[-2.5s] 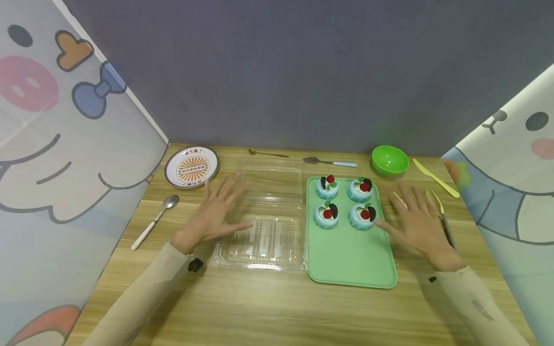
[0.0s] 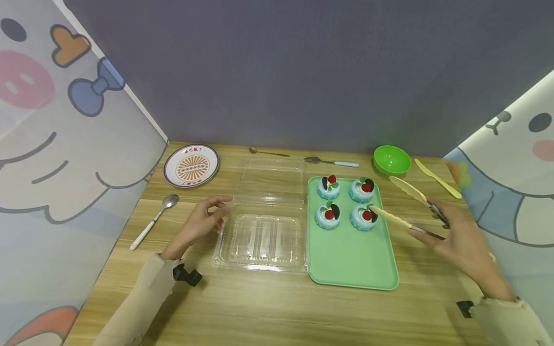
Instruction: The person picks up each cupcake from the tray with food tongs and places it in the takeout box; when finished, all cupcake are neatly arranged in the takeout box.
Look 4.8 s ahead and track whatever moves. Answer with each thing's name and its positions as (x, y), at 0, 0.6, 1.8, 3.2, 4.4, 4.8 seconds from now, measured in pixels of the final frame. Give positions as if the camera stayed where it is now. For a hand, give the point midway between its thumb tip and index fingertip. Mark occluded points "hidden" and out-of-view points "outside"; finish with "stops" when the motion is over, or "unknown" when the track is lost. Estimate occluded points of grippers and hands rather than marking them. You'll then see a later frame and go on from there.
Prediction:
yellow-tipped metal food tongs: (428, 229) (423, 240) (413, 236) (396, 221) (285, 225) (281, 226)
blue cupcake with cherry: (364, 217) (364, 217) (364, 217) (343, 204) (251, 223) (246, 224)
right hand: (426, 217) (417, 228) (408, 229) (388, 212) (278, 218) (273, 218)

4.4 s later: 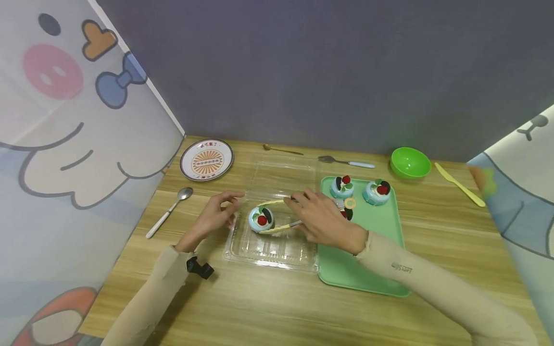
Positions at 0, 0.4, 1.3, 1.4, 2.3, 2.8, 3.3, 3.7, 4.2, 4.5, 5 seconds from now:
yellow-tipped metal food tongs: (296, 223) (291, 224) (290, 227) (290, 227) (354, 216) (393, 235) (383, 235) (385, 236) (386, 236) (385, 236) (386, 231)
right hand: (289, 216) (284, 216) (283, 219) (283, 219) (346, 206) (386, 226) (377, 227) (379, 229) (379, 229) (379, 228) (381, 222)

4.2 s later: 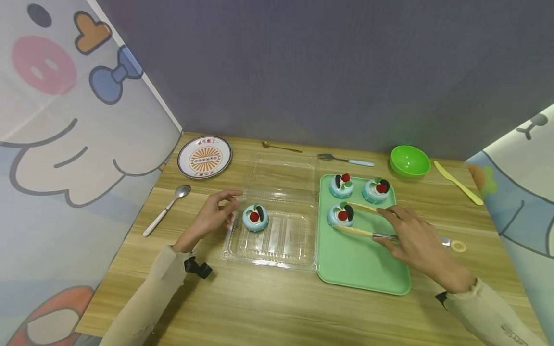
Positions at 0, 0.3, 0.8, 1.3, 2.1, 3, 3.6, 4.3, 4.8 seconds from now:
yellow-tipped metal food tongs: (386, 235) (385, 236) (387, 230) (367, 229) (323, 243) (313, 243) (312, 243) (330, 236) (392, 209)
blue cupcake with cherry: (341, 215) (340, 215) (340, 206) (316, 207) (277, 235) (269, 242) (265, 242) stops
right hand: (380, 228) (380, 228) (382, 221) (358, 219) (312, 238) (303, 239) (302, 240) (320, 230) (385, 199)

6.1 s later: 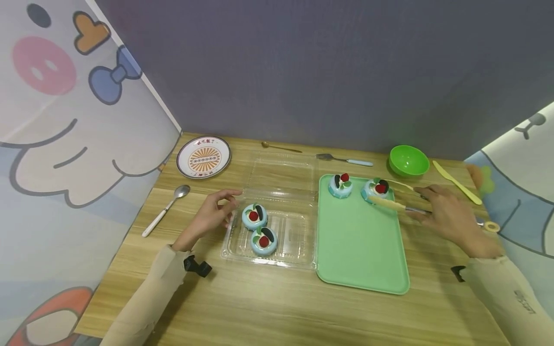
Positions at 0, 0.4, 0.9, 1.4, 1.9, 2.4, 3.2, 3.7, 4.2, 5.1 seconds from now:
yellow-tipped metal food tongs: (419, 210) (418, 213) (417, 213) (417, 215) (414, 216) (370, 225) (331, 231) (324, 229) stops
blue cupcake with cherry: (375, 191) (373, 195) (373, 196) (372, 197) (363, 191) (317, 203) (292, 222) (287, 222) (283, 220) (279, 219)
right hand: (417, 203) (415, 206) (415, 208) (415, 209) (410, 207) (362, 215) (322, 224) (318, 223) stops

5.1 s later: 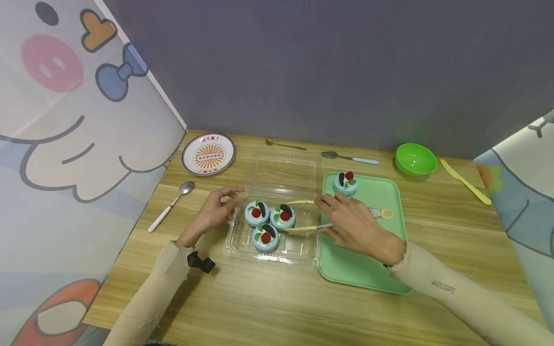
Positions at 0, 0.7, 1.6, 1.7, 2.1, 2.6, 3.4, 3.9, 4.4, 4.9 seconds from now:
yellow-tipped metal food tongs: (325, 226) (333, 226) (395, 203) (393, 203) (385, 200) (390, 205) (391, 208) (388, 214) (352, 243) (341, 245)
blue cupcake with cherry: (345, 184) (345, 184) (345, 184) (345, 184) (345, 184) (347, 189) (348, 190) (336, 190) (298, 229) (292, 238)
right hand: (318, 218) (324, 219) (392, 195) (391, 196) (383, 194) (387, 200) (388, 201) (381, 204) (342, 234) (330, 238)

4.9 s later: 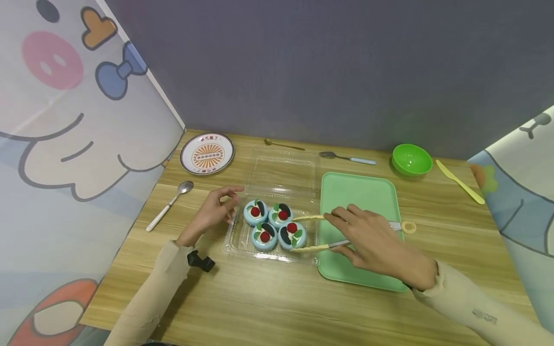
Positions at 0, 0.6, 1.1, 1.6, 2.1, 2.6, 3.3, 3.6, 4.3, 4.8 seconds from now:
yellow-tipped metal food tongs: (340, 242) (337, 242) (331, 238) (331, 237) (330, 237) (329, 238) (366, 232) (401, 218) (458, 218) (450, 230)
right hand: (330, 236) (330, 238) (324, 236) (324, 235) (324, 235) (325, 236) (356, 225) (392, 210) (467, 213) (460, 233)

